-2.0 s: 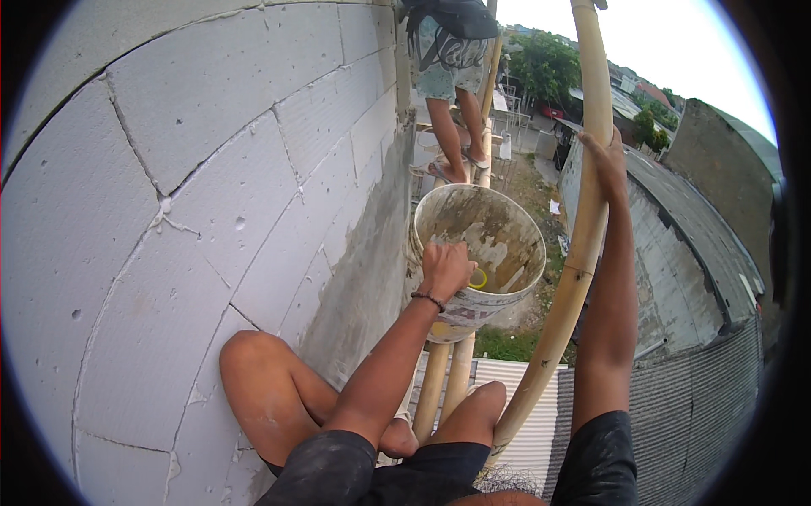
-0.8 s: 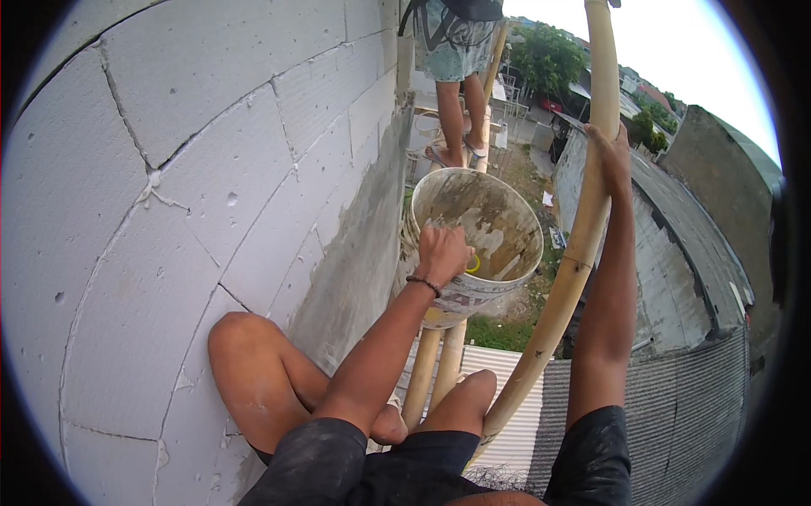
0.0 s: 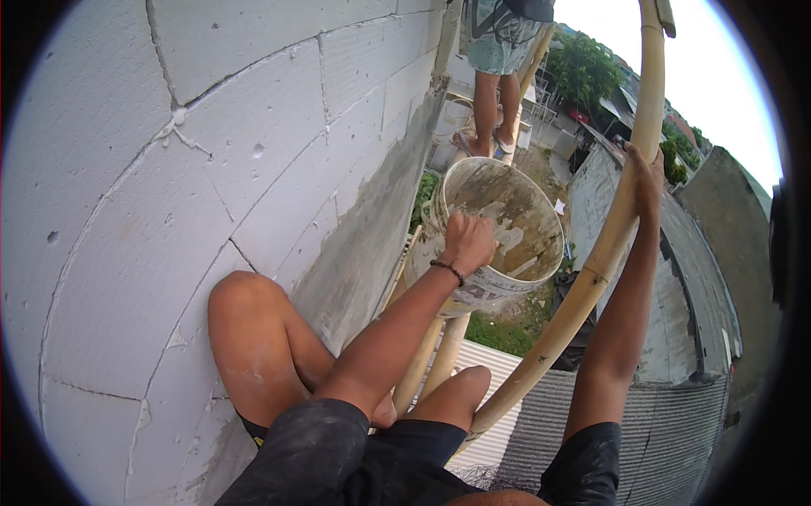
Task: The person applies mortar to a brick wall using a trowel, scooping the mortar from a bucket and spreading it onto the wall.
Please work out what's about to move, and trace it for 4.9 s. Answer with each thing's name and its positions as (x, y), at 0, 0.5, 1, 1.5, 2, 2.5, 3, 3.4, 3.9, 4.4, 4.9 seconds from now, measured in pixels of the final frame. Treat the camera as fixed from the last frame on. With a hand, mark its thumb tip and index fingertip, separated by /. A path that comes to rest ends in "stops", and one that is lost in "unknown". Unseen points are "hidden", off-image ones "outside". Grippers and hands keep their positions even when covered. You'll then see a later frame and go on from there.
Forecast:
left hand: (495, 243)/(482, 236) (487, 238)/(487, 236) (490, 237)/(490, 233) (489, 234)/(489, 232) (490, 235)/(490, 231) (493, 234)/(491, 232) (494, 225)/(492, 226) (499, 224)/(496, 220) (503, 224)/(499, 221) (503, 223)/(501, 218) (492, 227)/(490, 230)

